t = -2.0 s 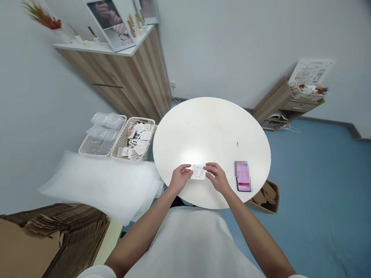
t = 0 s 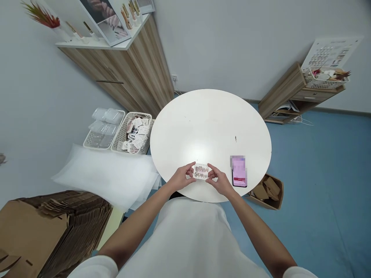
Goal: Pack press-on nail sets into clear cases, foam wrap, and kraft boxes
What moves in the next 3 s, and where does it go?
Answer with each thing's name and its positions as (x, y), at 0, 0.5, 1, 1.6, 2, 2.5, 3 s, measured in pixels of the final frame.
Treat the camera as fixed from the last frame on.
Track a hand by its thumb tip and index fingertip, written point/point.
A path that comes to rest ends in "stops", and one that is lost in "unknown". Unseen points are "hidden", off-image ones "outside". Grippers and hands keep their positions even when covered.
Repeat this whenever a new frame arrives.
white card of pink press-on nails: (201, 171) (173, 154) (161, 142) stops
left hand: (196, 180)/(197, 163) (168, 160)/(170, 149) (156, 148)/(159, 139) (156, 148)/(158, 138) (156, 155)/(154, 143) (145, 168)/(146, 166) (110, 145)/(108, 141)
right hand: (207, 181)/(208, 165) (179, 161)/(179, 149) (165, 148)/(165, 139) (166, 148)/(166, 139) (166, 154)/(169, 140) (170, 164)/(167, 163) (124, 143)/(121, 137)

